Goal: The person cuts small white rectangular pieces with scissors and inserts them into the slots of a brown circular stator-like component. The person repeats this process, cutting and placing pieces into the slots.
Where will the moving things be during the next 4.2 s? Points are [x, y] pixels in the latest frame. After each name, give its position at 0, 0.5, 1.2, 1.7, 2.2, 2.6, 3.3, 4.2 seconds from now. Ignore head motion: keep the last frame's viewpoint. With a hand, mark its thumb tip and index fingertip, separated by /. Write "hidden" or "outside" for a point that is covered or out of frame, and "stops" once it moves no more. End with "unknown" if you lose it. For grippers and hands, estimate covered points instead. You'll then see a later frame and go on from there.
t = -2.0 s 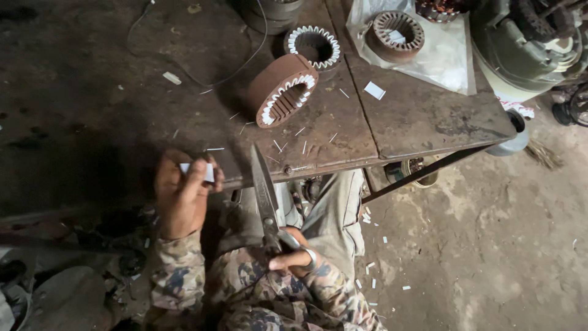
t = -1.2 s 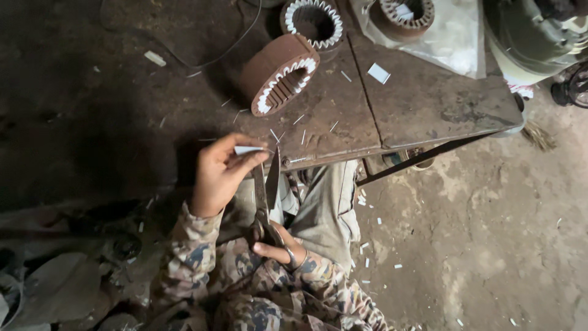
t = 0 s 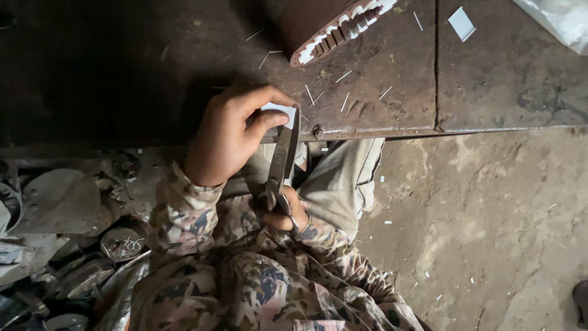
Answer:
large metal scissors: [275, 182] [275, 180] [274, 179] [274, 178] [276, 176] [275, 178] [275, 182] [305, 228]
small white rectangular piece: [280, 114] [279, 104] [277, 112] [278, 106] [278, 111] [279, 113] [276, 113] [327, 167]
left hand: [288, 116]/[290, 103] [277, 110]/[277, 103] [276, 116]/[272, 99] [285, 114]/[289, 96] [282, 119]/[288, 102] [283, 119]/[288, 104] [282, 118]/[288, 102] [317, 169]/[322, 156]
right hand: [261, 213]/[260, 203] [262, 213]/[257, 199] [257, 213]/[264, 200] [257, 213]/[264, 200] [262, 209]/[262, 200] [257, 210]/[262, 198] [267, 215]/[264, 204] [333, 242]/[327, 218]

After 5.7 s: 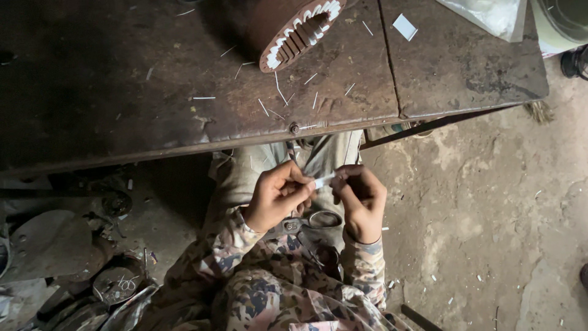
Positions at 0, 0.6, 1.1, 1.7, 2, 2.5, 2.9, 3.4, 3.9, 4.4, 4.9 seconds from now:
brown slotted stator ring: [296, 28] [296, 28] [296, 28] [296, 28] [296, 28] [288, 18] [296, 19] [312, 12] [311, 19] [313, 25] [311, 30]
small white rectangular piece: [323, 181] [318, 175] [327, 191] [317, 181] [301, 175] [332, 38] [333, 39] [342, 31] [327, 45] [328, 51] [323, 53]
left hand: [309, 187]/[305, 187] [308, 184]/[303, 180] [319, 198]/[311, 196] [309, 183]/[298, 184] [292, 170]/[286, 166] [268, 2]/outside outside outside outside outside [324, 5]/outside
right hand: [338, 181]/[339, 177] [331, 180]/[331, 174] [342, 182]/[341, 179] [328, 182]/[330, 174] [314, 180]/[309, 166] [334, 47]/[339, 31] [334, 47]/[341, 31] [345, 38]/[352, 25] [326, 61]/[333, 44] [326, 74]/[333, 63] [330, 64]/[353, 65]

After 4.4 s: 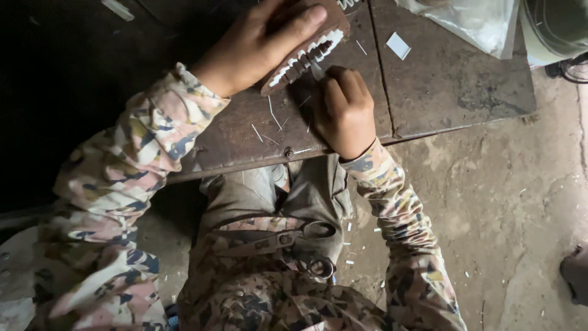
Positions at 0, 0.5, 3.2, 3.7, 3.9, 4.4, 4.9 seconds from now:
large metal scissors: [284, 240] [284, 240] [284, 240] [284, 240] [284, 240] [294, 243] [313, 225]
brown slotted stator ring: [301, 46] [299, 50] [287, 52] [283, 67] [281, 73] stops
small white rectangular piece: [398, 45] [398, 45] [398, 45] [398, 45] [398, 45] [393, 100] [377, 142]
left hand: [312, 24]/[315, 18] [310, 31]/[317, 6] [261, 94]/[263, 51] unknown
right hand: [315, 93]/[322, 82] [320, 82]/[341, 83] [317, 58]/[337, 23] [326, 230]/[330, 213] [322, 269]/[321, 244] [314, 271]/[306, 234] [309, 247]/[315, 228]

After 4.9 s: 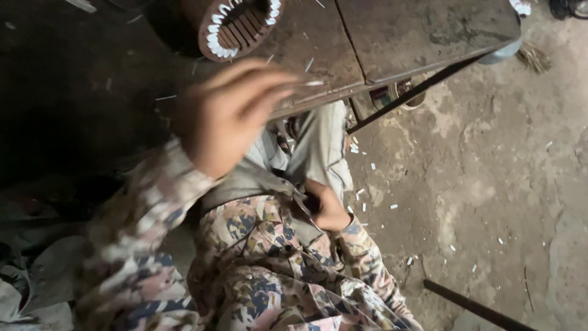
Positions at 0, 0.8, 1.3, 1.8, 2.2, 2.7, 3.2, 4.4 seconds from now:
large metal scissors: [290, 191] [251, 181] [245, 191] [244, 189] [244, 190] [243, 192] [249, 194] [251, 196]
small white rectangular piece: [311, 84] [187, 123] [195, 121] [203, 117] [201, 120] [199, 116] [205, 125] [208, 128]
left hand: [277, 95]/[282, 84] [213, 126]/[201, 109] [221, 128]/[215, 116] [218, 119]/[218, 110] [207, 121]/[211, 111] [216, 124]/[218, 105] [219, 131]/[222, 118] [224, 138]/[222, 122]
right hand: [294, 215]/[298, 195] [229, 212]/[239, 206] [227, 217]/[237, 209] [225, 219]/[237, 210] [226, 220]/[236, 211] [225, 222]/[234, 213] [229, 223]/[235, 217] [241, 224]/[231, 214]

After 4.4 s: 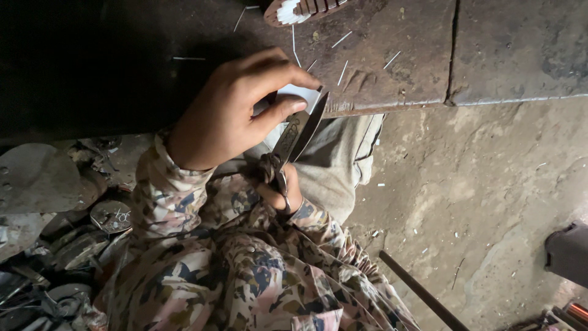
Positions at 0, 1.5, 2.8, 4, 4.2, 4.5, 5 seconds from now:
large metal scissors: [277, 158] [272, 157] [273, 160] [289, 197] [291, 189] stops
small white rectangular piece: [301, 97] [291, 93] [294, 94] [330, 96] [352, 147] [365, 162] [353, 159]
left hand: [303, 107]/[310, 87] [295, 96]/[290, 83] [299, 94]/[285, 83] [309, 97]/[307, 87] [333, 148]/[333, 139] [343, 169]/[349, 161] [339, 164]/[331, 163]
right hand: [259, 185]/[252, 172] [250, 189]/[260, 179] [259, 190]/[262, 181] [321, 232]/[316, 204] [339, 191]/[350, 176] [377, 166]/[384, 160] [372, 162]/[372, 157]

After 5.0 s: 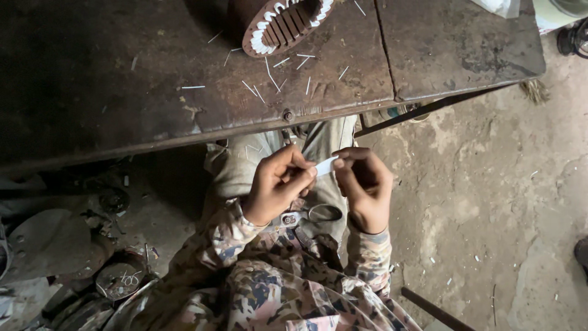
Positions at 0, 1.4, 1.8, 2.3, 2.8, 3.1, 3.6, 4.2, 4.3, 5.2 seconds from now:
brown slotted stator ring: hidden [291, 10] [285, 19] [288, 9] [288, 1] outside outside outside outside outside
small white rectangular piece: [324, 166] [300, 38] [302, 33] [297, 31] [297, 34] [285, 23] [290, 23] [305, 26] [305, 26] hidden
left hand: [313, 172]/[306, 173] [264, 46]/[235, 6] [263, 44]/[235, 9] [259, 38]/outside [256, 36]/outside [255, 32]/outside [265, 40]/outside [275, 43]/outside [273, 42]/outside [271, 34]/outside
right hand: [340, 166]/[340, 163] [306, 53]/[310, 39] [304, 46]/[312, 37] [305, 61]/[307, 51] [304, 53]/[329, 53] [300, 37]/[321, 30] [301, 37]/[318, 35] outside unknown

